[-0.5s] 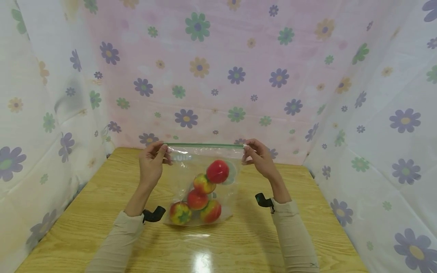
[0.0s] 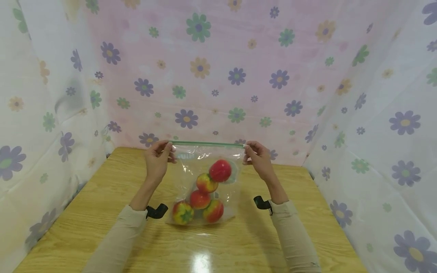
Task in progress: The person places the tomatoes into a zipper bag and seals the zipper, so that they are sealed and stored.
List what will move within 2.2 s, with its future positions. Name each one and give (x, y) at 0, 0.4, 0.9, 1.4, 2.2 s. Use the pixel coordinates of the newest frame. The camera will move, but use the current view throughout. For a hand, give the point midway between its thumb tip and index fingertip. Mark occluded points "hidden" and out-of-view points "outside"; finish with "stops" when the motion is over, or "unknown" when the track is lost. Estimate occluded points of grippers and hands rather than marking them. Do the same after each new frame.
clear zipper bag of tomatoes: (205, 184) (206, 184) (205, 188) (206, 193) (205, 195)
left hand: (175, 143) (180, 143) (182, 148) (182, 154) (184, 160)
right hand: (249, 146) (245, 147) (243, 153) (241, 158) (240, 160)

